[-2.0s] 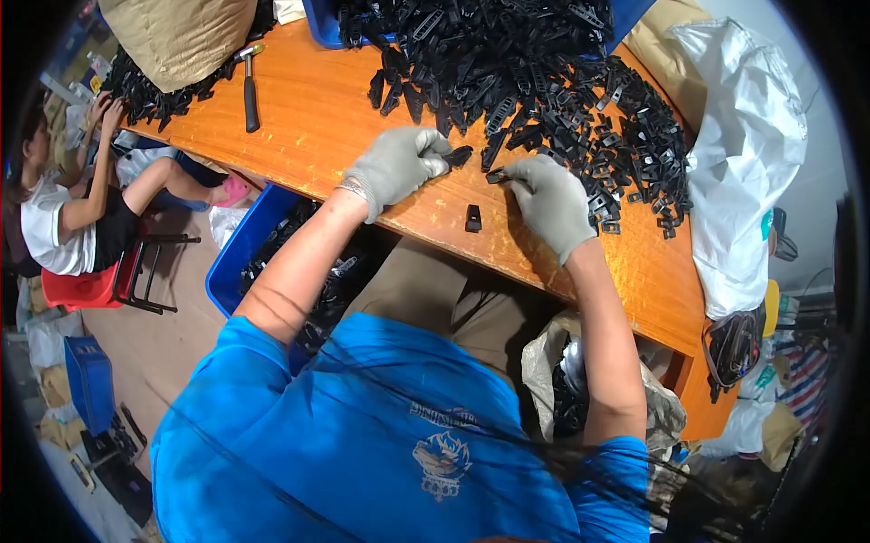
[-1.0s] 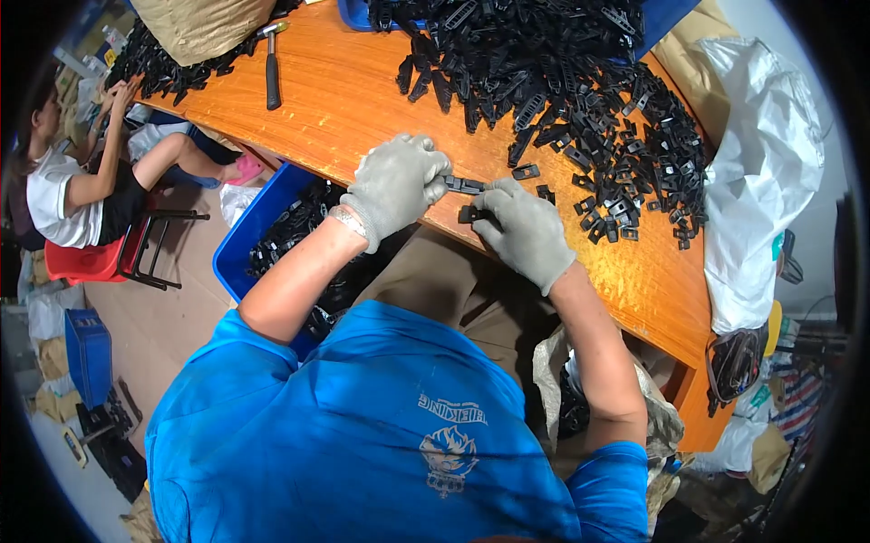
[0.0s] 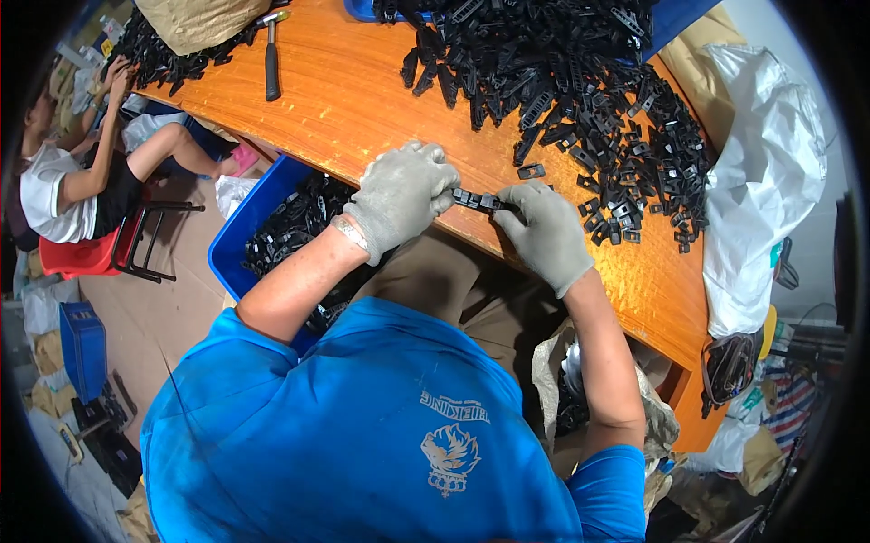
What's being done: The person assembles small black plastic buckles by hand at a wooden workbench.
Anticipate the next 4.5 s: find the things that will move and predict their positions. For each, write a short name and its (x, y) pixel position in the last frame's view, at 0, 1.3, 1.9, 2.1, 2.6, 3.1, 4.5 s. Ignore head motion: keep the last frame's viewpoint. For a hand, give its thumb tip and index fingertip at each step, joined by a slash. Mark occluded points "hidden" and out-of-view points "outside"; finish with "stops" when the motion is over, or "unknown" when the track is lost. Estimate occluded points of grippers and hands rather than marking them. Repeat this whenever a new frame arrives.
long black buckle lever: hidden hidden (513, 182) (506, 187) (494, 174) (492, 189) hidden
small black buckle clip: hidden hidden (559, 232) (553, 232) (541, 230) (527, 187) hidden
small black buckle clip: (530, 171) (530, 171) (530, 171) (530, 171) (530, 171) hidden (521, 204)
left hand: (446, 200)/(448, 189) (517, 149)/(533, 141) (498, 182)/(500, 168) (494, 187)/(494, 179) (476, 178)/(476, 167) (477, 190)/(476, 182) (469, 156)/(463, 147)
right hand: (498, 213)/(504, 209) (533, 178)/(523, 167) (500, 229)/(519, 219) (513, 236)/(526, 227) (527, 243)/(531, 229) (517, 205)/(522, 192) (520, 211)/(526, 199)

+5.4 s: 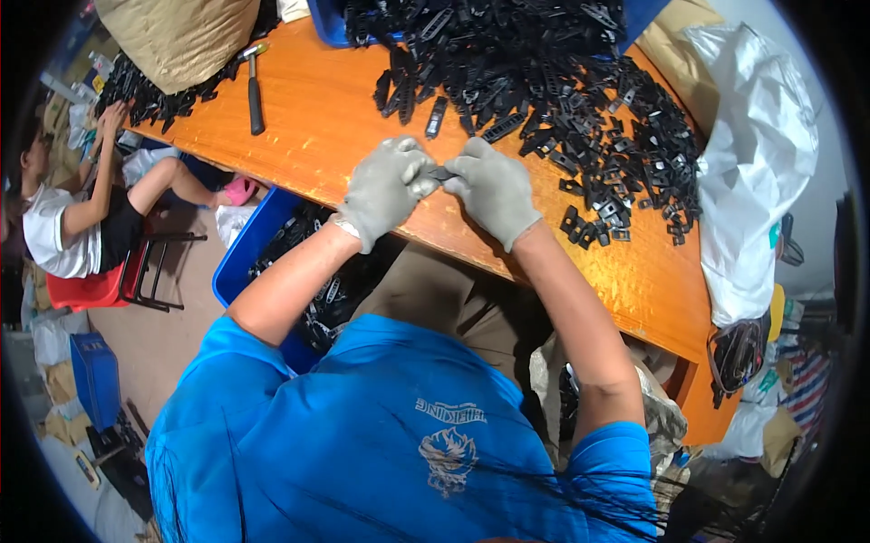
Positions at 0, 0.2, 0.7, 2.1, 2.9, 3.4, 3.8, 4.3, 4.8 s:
long black buckle lever: (432, 172) (375, 201) hidden hidden hidden hidden hidden hidden hidden
small black buckle clip: (446, 174) (394, 206) hidden hidden hidden hidden hidden hidden hidden
long black buckle lever: (435, 117) (435, 117) hidden (440, 183) hidden hidden hidden hidden hidden
small black buckle clip: hidden hidden (549, 197) (466, 186) hidden hidden hidden hidden hidden
long black buckle lever: (503, 128) (503, 128) (503, 128) (503, 128) (503, 128) (495, 155) (489, 177) (493, 178) (493, 193)
small black buckle clip: hidden hidden hidden hidden hidden (560, 211) (550, 218) (542, 207) (514, 195)
left hand: (431, 183)/(426, 175) (357, 206)/(360, 196) (439, 133)/(433, 124) (428, 189)/(426, 179) (450, 151)/(454, 128) (482, 142)/(485, 137) (465, 177)/(477, 171) (472, 185)/(470, 174) (476, 197)/(474, 187)
right hand: (451, 186)/(451, 174) (480, 214)/(482, 207) (545, 203)/(556, 197) (470, 195)/(471, 184) (565, 227)/(568, 213) (562, 222)/(562, 207) (555, 227)/(557, 210) (545, 218)/(547, 206) (517, 206)/(519, 191)

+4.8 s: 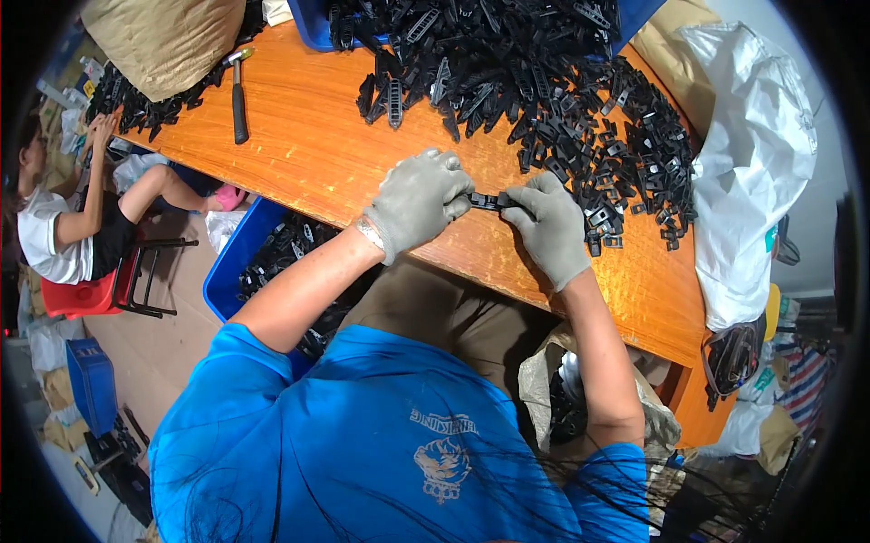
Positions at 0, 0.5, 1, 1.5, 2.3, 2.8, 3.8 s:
long black buckle lever: (481, 201) (332, 211) hidden hidden hidden hidden hidden
small black buckle clip: (504, 201) (344, 215) hidden hidden hidden hidden hidden
long black buckle lever: hidden hidden hidden (498, 207) (483, 199) (340, 225) hidden
small black buckle clip: hidden hidden (549, 173) (542, 190) (504, 201) (357, 223) hidden
left hand: (464, 204)/(462, 193) (339, 195)/(351, 180) (520, 151)/(525, 144) (491, 197)/(490, 193) (467, 203)/(462, 194) (321, 220)/(328, 206) (380, 115)/(383, 105)
right hand: (507, 213)/(509, 197) (505, 202)/(507, 188) (550, 183)/(557, 172) (540, 202)/(549, 191) (508, 211)/(507, 199) (543, 195)/(545, 183) (498, 213)/(500, 202)

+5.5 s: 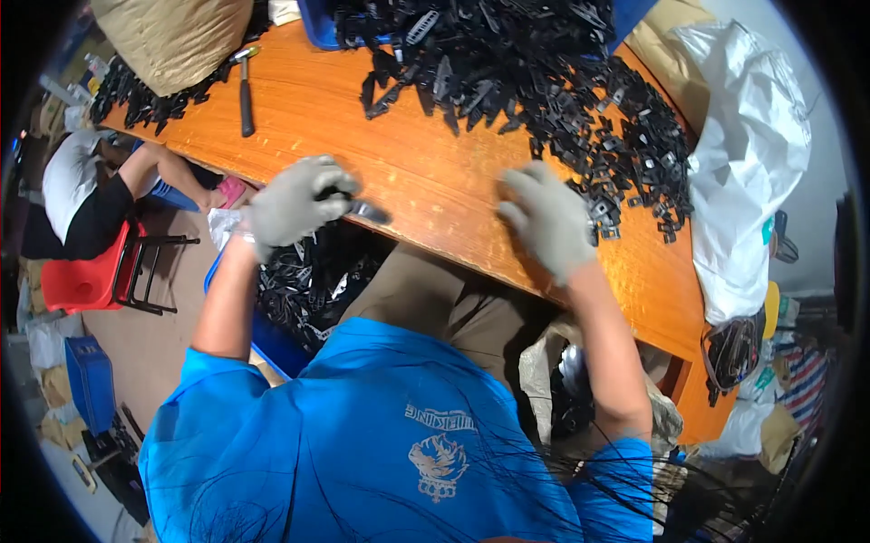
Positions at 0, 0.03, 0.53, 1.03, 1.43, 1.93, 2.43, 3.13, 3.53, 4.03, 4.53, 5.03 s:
long black buckle lever: (362, 209) (345, 217) hidden hidden hidden hidden hidden hidden hidden hidden hidden hidden
small black buckle clip: (379, 216) (361, 224) hidden hidden hidden hidden hidden hidden hidden hidden hidden hidden
long black buckle lever: hidden hidden hidden (434, 150) (430, 186) (427, 186) (358, 215) hidden hidden hidden hidden hidden
small black buckle clip: hidden hidden hidden (509, 205) (470, 187) (449, 185) (378, 219) hidden hidden hidden hidden hidden
long black buckle lever: hidden hidden hidden (381, 118) (381, 118) (381, 118) (381, 118) (423, 155) (421, 172) (418, 171) hidden hidden
small black buckle clip: hidden hidden hidden hidden hidden hidden hidden (506, 175) (479, 184) (431, 171) hidden hidden
long black buckle lever: hidden hidden hidden hidden hidden hidden hidden hidden hidden hidden (452, 121) (468, 138)
left hand: (348, 202)/(355, 187) (332, 203)/(343, 186) (394, 102)/(392, 95) (447, 176)/(451, 144) (421, 198)/(411, 177) (413, 195)/(409, 183) (339, 223)/(344, 202) (421, 165)/(430, 153) (409, 176)/(407, 157) (409, 179)/(409, 172) (384, 143)/(394, 127) (458, 143)/(462, 131)
right hand: (506, 206)/(509, 195) (524, 205)/(526, 192) (539, 211)/(538, 206) (505, 218)/(510, 197) (469, 199)/(475, 186) (452, 195)/(453, 183) (443, 202)/(447, 195) (486, 183)/(488, 164) (483, 196)/(487, 187) (431, 180)/(434, 170) (515, 152)/(511, 142) (527, 156)/(520, 146)

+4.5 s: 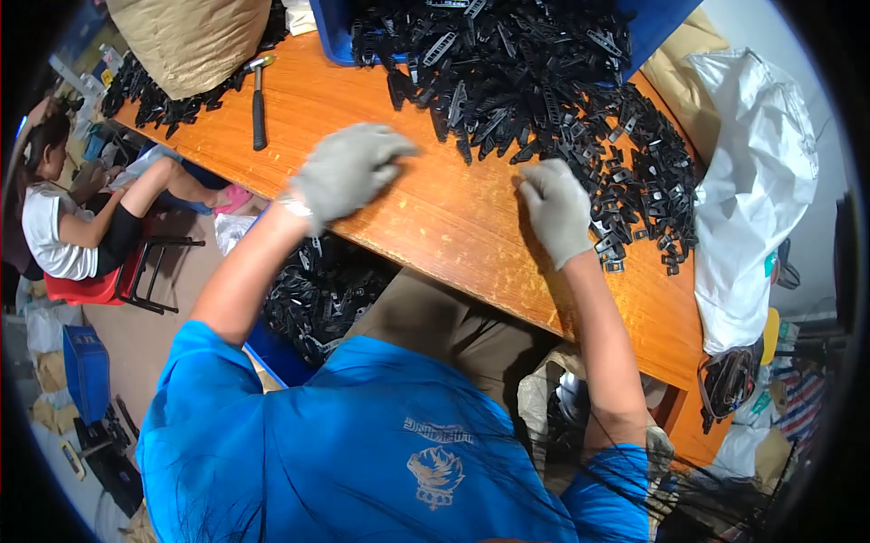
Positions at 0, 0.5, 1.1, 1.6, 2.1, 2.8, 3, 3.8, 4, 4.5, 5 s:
long black buckle lever: (464, 149) (478, 167) (453, 201) (459, 209) (461, 209) (460, 210) (460, 211) (397, 221) hidden hidden hidden
small black buckle clip: hidden hidden (517, 185) (528, 196) (542, 205) (504, 235) (496, 221) (415, 225) hidden hidden hidden
small black buckle clip: hidden hidden hidden hidden hidden hidden hidden hidden hidden (528, 233) (522, 256)
left hand: (395, 169)/(405, 153) (468, 170)/(472, 159) (439, 208)/(443, 191) (442, 214)/(442, 199) (442, 213)/(444, 196) (441, 213)/(443, 198) (443, 213)/(443, 201) (380, 226)/(384, 213) (338, 213)/(344, 200) (458, 122)/(452, 101) (454, 161)/(450, 149)
right hand: (524, 182)/(521, 172) (535, 185)/(529, 174) (519, 190)/(522, 178) (527, 199)/(535, 217) (558, 206)/(551, 212) (509, 239)/(510, 225) (501, 237)/(503, 227) (474, 230)/(475, 224) (550, 248)/(560, 238) (521, 241)/(526, 227) (522, 270)/(527, 258)

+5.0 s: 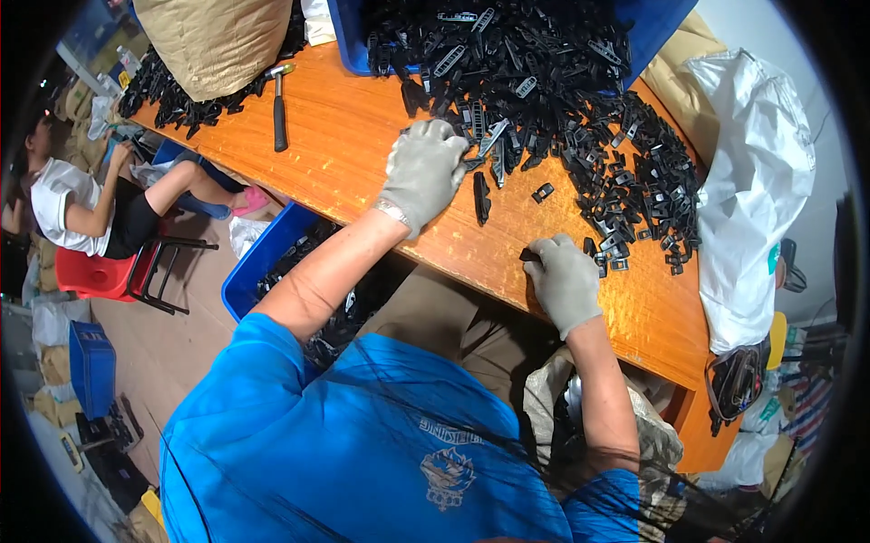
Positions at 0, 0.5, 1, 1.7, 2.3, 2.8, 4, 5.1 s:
small black buckle clip: (542, 193) (542, 193) (542, 193) (542, 193) (530, 208) (521, 219) hidden hidden
long black buckle lever: hidden (450, 164) (450, 226) (382, 256) hidden hidden hidden hidden
small black buckle clip: (529, 254) (515, 250) (481, 224) (399, 263) hidden hidden hidden hidden
long black buckle lever: (481, 197) (481, 197) hidden hidden (481, 190) (475, 214) hidden hidden
long black buckle lever: (499, 163) (499, 163) (499, 163) (499, 163) (505, 178) (507, 176) (507, 176) (474, 217)
long black buckle lever: (469, 164) (449, 144) stops
left hand: (463, 163)/(459, 153) (451, 166)/(449, 135) (440, 232)/(437, 222) (360, 248)/(370, 231) (466, 206)/(475, 184) (455, 220)/(456, 205) (468, 188)/(483, 176) (452, 219)/(457, 206)
right hand: (529, 267)/(533, 256) (513, 258)/(518, 249) (481, 233)/(483, 222) (439, 254)/(437, 246) (536, 218)/(529, 205) (525, 235)/(524, 217) (575, 244)/(580, 236) (539, 240)/(547, 236)

